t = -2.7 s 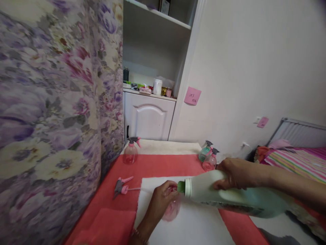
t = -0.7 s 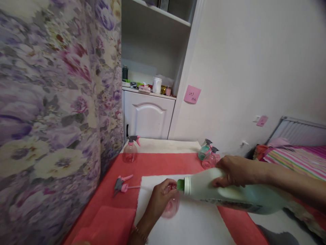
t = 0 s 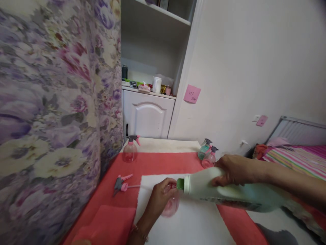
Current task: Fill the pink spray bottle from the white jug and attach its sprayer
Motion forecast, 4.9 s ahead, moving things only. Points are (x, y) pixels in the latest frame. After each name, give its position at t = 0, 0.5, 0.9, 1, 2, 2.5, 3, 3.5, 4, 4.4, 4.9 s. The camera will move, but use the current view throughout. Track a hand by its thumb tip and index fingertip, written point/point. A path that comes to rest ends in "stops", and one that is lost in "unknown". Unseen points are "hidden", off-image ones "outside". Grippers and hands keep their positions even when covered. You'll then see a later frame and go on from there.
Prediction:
white detergent jug with green spout: (229, 191) (229, 191) (230, 199) (229, 204) (207, 176) (182, 167) stops
left hand: (177, 190)/(179, 186) (176, 190)/(179, 186) (176, 189)/(178, 185) (176, 189)/(178, 185) (169, 192)/(167, 181) (163, 196)/(161, 183) (157, 202)/(153, 189) outside/(148, 216) outside/(149, 225) outside/(155, 233) outside/(166, 237)
right hand: (214, 184)/(224, 180) (215, 184)/(224, 181) (217, 189)/(223, 189) (217, 191)/(222, 192) (217, 162)/(222, 175) (189, 166)/(189, 172) (206, 200)/(205, 206) (200, 234)/(202, 237) (204, 239)/(204, 239) (203, 238)/(204, 237) (206, 241)/(206, 240)

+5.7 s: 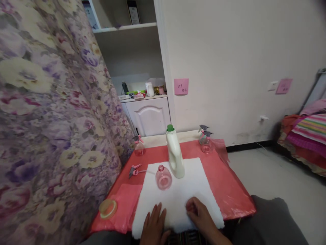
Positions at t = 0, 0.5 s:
left hand: (161, 230)/(168, 209) (169, 221)/(181, 201)

